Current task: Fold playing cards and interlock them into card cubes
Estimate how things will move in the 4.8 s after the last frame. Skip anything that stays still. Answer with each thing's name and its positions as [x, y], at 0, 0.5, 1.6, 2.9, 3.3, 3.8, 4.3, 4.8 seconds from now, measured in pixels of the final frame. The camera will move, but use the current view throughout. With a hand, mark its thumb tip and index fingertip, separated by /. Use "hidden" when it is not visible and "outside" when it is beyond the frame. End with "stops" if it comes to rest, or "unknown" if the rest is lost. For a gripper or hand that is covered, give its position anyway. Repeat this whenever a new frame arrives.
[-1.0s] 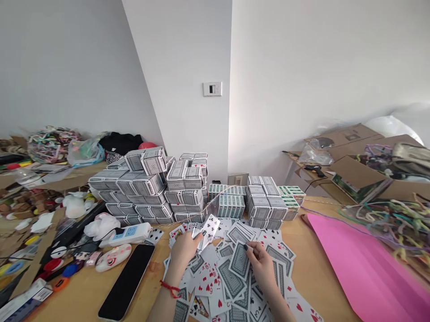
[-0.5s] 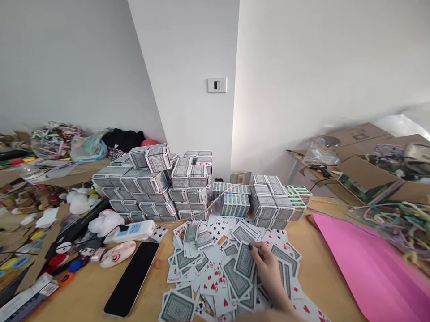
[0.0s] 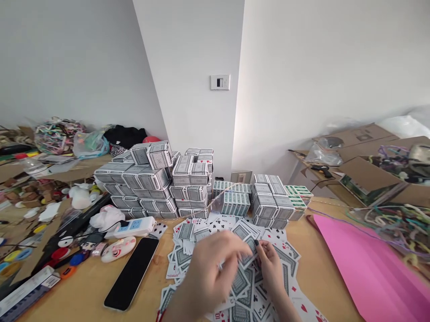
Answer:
black clubs playing card: [218, 227] [221, 225] [224, 224] [222, 223] [235, 232] [236, 234] stops
black clubs playing card: [249, 251] [248, 238] [241, 229] [228, 240] [230, 249] [236, 246] [236, 239] [237, 240]
left hand: [223, 255]/[236, 248] [216, 235]/[216, 221] [216, 234]/[216, 227] [218, 231]/[218, 232] [223, 234]/[224, 233] [229, 237]/[226, 241] [229, 235]/[226, 245] [231, 238]/[229, 248]
right hand: [258, 243]/[258, 247] [259, 244]/[257, 244] [250, 234]/[255, 245] [250, 239]/[255, 229] [249, 240]/[248, 235] [245, 238]/[244, 237] [246, 237]/[244, 245] [246, 238]/[244, 236]

